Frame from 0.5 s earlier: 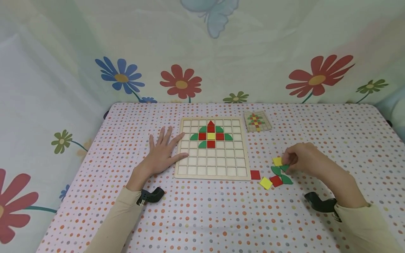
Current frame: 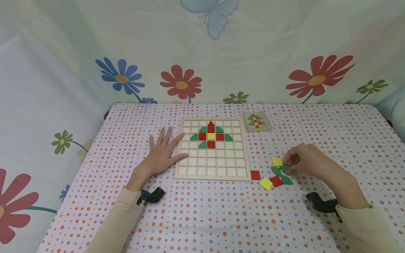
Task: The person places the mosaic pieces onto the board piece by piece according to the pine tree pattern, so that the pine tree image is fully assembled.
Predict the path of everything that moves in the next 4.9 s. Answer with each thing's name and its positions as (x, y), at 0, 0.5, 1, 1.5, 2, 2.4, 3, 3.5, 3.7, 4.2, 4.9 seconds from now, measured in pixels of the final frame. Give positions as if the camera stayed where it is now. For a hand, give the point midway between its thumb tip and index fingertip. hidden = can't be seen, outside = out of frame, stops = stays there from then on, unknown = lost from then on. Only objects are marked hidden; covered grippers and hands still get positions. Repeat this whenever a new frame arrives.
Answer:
green quarter-circle tile: (285, 169) (287, 170) (258, 156) (230, 142) (221, 144) stops
right hand: (295, 171) (291, 174) (263, 157) (236, 147) (227, 141) (226, 141) (226, 143) (227, 144) (232, 144) (266, 164) (278, 171)

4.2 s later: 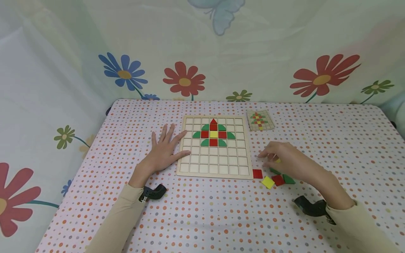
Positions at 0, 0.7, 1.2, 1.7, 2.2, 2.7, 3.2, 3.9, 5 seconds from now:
green quarter-circle tile: (275, 171) (273, 168) (274, 167) (247, 162) (220, 156) (196, 151) stops
right hand: (269, 163) (281, 170) (281, 172) (250, 161) (211, 152) (203, 149) (203, 150) (205, 151) (289, 162)

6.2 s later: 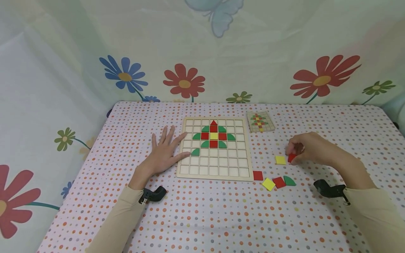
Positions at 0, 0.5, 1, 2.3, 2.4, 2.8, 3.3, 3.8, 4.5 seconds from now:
red square tile: (292, 157) (277, 155) (213, 148) (204, 153) stops
right hand: (298, 160) (281, 161) (221, 148) (210, 151) (209, 151) (209, 151) (210, 151) (215, 155) (278, 160)

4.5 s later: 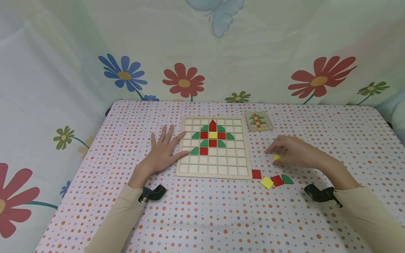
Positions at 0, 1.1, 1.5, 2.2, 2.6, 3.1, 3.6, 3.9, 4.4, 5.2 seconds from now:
yellow square tile: (277, 158) (278, 157) (255, 146) (213, 150) stops
right hand: (277, 159) (284, 158) (261, 148) (220, 150) (220, 150) (219, 150) (221, 150) (232, 156) (258, 175) (263, 176)

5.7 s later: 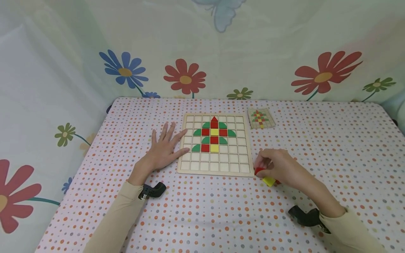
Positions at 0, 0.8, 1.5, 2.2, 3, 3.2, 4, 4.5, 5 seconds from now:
red square tile: (259, 171) (234, 151) (224, 149) stops
right hand: (265, 174) (242, 152) (232, 147) (230, 147) (239, 152) (257, 157) (292, 179) (292, 178) (294, 175)

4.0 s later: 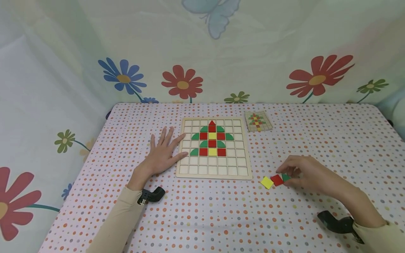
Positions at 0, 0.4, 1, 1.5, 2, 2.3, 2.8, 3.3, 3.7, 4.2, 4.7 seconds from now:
green quarter-circle tile: (286, 178) (285, 176) (284, 174) (241, 151) (231, 153) stops
right hand: (289, 180) (289, 179) (291, 176) (251, 154) (237, 151) (237, 151) (237, 151) (248, 160) (277, 184) (280, 184) (283, 182)

